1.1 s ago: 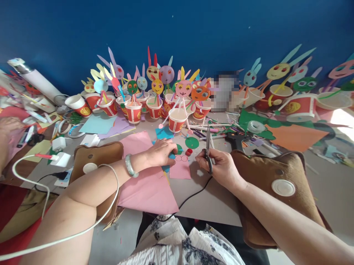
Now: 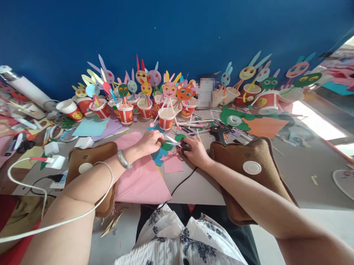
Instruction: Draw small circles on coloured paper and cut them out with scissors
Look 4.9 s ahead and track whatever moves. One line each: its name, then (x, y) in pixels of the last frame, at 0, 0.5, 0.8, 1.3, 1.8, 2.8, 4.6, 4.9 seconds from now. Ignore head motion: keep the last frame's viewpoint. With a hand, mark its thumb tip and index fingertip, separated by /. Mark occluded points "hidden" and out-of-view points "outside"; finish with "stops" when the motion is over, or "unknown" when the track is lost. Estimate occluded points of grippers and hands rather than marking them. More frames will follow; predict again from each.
black-handled scissors: (179, 144) (185, 140) (187, 139) (196, 138) (198, 139) (195, 141) (198, 146) (197, 147)
small pink paper with drawn circles: (173, 163) (173, 163) (173, 163) (173, 163) (173, 163) (173, 163) (175, 151) (176, 151)
left hand: (157, 142)/(162, 143) (153, 138)/(160, 142) (152, 138)/(158, 142) (150, 137)/(158, 140) (157, 132)/(159, 132) (166, 161)/(166, 160) (178, 153)/(167, 157) (176, 152)/(177, 155)
right hand: (182, 148)/(183, 148) (187, 148)/(188, 147) (189, 147)/(189, 144) (189, 143)/(190, 138) (190, 141)/(190, 136) (188, 144)/(188, 141) (184, 152)/(186, 152) (185, 152)/(186, 152)

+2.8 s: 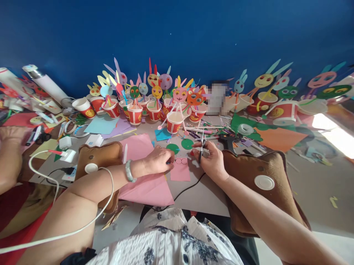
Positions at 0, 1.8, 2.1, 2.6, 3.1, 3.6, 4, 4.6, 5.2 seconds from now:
black-handled scissors: (202, 148) (205, 154) (204, 154) (205, 155) (206, 154) (207, 153) (209, 153) (208, 153) (205, 152)
small pink paper with drawn circles: (180, 170) (181, 156) (182, 156) (181, 157) (182, 158) (181, 156) (181, 157) (177, 148) (175, 143)
left hand: (171, 165)/(171, 164) (184, 159)/(173, 161) (182, 157)/(183, 160) (181, 156)/(174, 161) (181, 159)/(175, 162) (181, 155)/(181, 158) (180, 155)/(183, 157) (178, 147)/(177, 151) (174, 142)/(159, 148)
right hand: (195, 150)/(195, 147) (190, 158)/(192, 158) (191, 158)/(192, 158) (190, 159)/(193, 158) (191, 158)/(193, 158) (192, 156)/(194, 158) (193, 156)/(194, 158) (194, 154)/(195, 159) (194, 156)/(190, 152)

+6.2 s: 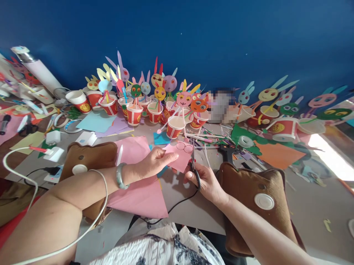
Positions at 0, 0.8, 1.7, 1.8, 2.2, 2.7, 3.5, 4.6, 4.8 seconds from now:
small pink paper with drawn circles: (179, 155) (180, 157) (180, 156) (180, 156) (178, 155) (173, 151) (180, 141) (170, 141) (170, 140)
left hand: (178, 155)/(161, 162) (180, 157)/(166, 165) (178, 156)/(161, 161) (178, 156)/(160, 160) (177, 154)/(157, 157) (175, 150)/(168, 154) (180, 166)/(184, 160) (177, 149)/(172, 160) (176, 148)/(170, 161)

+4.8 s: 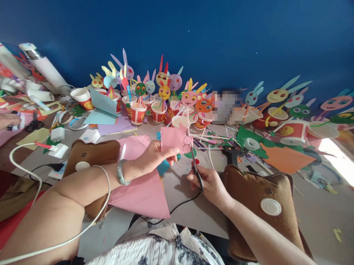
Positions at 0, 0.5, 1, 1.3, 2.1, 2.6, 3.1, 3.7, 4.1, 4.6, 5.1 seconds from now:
small pink paper with drawn circles: (174, 141) (173, 140) (172, 140) (172, 140) (174, 139) (175, 139) (177, 138) (180, 138) (181, 138) (182, 138) (188, 138)
left hand: (180, 148)/(174, 161) (183, 154)/(175, 163) (182, 153)/(176, 160) (182, 154)/(175, 160) (183, 154)/(177, 157) (182, 155)/(178, 158) (182, 155)/(177, 159) (181, 154)/(179, 157) (182, 158)/(177, 160) (182, 156)/(175, 161) (180, 154)/(174, 157)
right hand: (185, 173)/(192, 182) (183, 175)/(190, 183) (181, 177)/(190, 184) (182, 176)/(190, 184) (182, 177)/(191, 185) stops

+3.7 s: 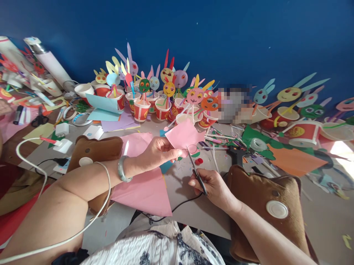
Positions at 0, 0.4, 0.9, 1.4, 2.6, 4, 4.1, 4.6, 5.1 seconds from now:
small pink paper with drawn circles: (184, 136) (185, 136) (187, 136) (192, 136) (198, 143) (203, 148) (204, 151) (203, 155) (201, 160)

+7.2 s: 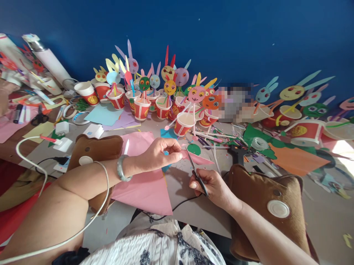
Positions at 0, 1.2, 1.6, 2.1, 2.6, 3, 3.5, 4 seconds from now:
black-handled scissors: (195, 169) (195, 169) (194, 169) (194, 170) (211, 166) (207, 168) (231, 163) (224, 163)
small pink paper with drawn circles: (198, 160) (194, 164) (193, 160) (193, 160) (189, 160) (188, 165) (204, 155) (196, 159)
small pink paper circle: hidden hidden hidden hidden (183, 153) (184, 156) (176, 176) hidden
left hand: (182, 155)/(178, 156) (181, 156)/(179, 158) (180, 153)/(178, 155) (179, 153)/(179, 153) (184, 154)/(178, 156) (186, 156)/(181, 158) (176, 174)/(172, 176) (180, 175)/(180, 167)
right hand: (186, 183)/(195, 187) (187, 182)/(195, 190) (187, 181)/(196, 189) (187, 181)/(196, 189) (197, 169)/(201, 179) (191, 176)/(194, 170) (210, 161)/(212, 163) (203, 165)/(205, 170)

